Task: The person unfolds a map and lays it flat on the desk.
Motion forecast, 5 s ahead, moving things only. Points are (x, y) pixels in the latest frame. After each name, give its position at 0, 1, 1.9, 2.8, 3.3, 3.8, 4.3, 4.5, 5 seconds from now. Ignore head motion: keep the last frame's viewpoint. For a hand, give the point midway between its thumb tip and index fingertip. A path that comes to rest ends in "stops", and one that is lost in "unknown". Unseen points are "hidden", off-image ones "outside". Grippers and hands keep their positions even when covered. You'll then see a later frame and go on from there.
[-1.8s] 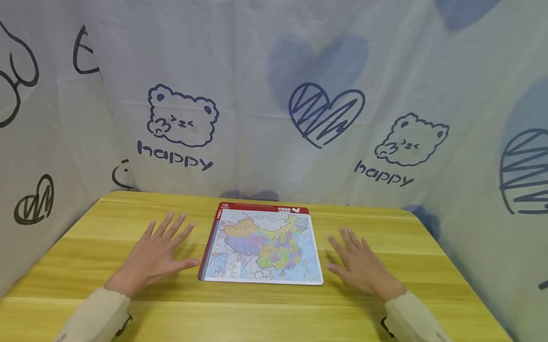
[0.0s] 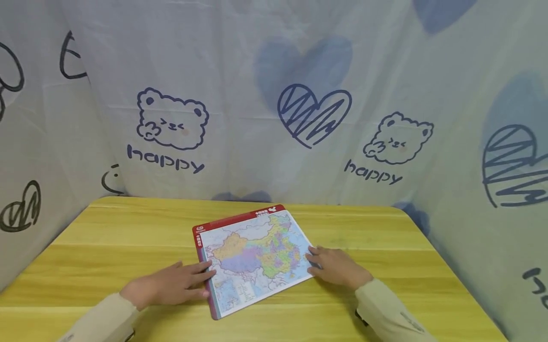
folding map with red border: (253, 259) (259, 260) (251, 258) (242, 250) (241, 249) (242, 250) (243, 249) (243, 249) (248, 244)
left hand: (215, 278) (224, 233) (201, 262) (198, 280) (201, 270) stops
right hand: (305, 258) (296, 278) (290, 242) (269, 233) (240, 282) (240, 279) (250, 276) (251, 273) (265, 255)

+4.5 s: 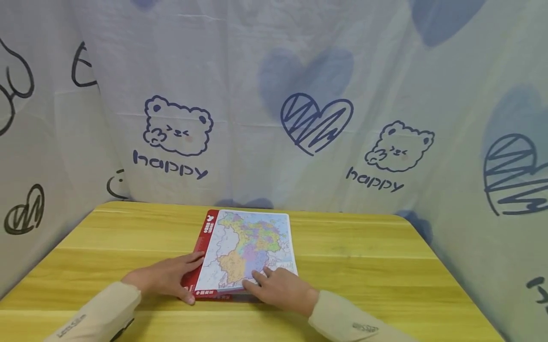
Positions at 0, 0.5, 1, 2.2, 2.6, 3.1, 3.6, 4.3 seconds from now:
folding map with red border: (245, 254) (250, 249) (257, 245) (260, 231) (264, 231) (267, 230) (268, 237) (270, 247)
left hand: (203, 274) (204, 274) (203, 273) (176, 263) (165, 260) (152, 260) (144, 261) (144, 261)
right hand: (253, 278) (268, 261) (283, 244) (324, 214) (341, 220) (357, 227) (366, 242) (364, 265)

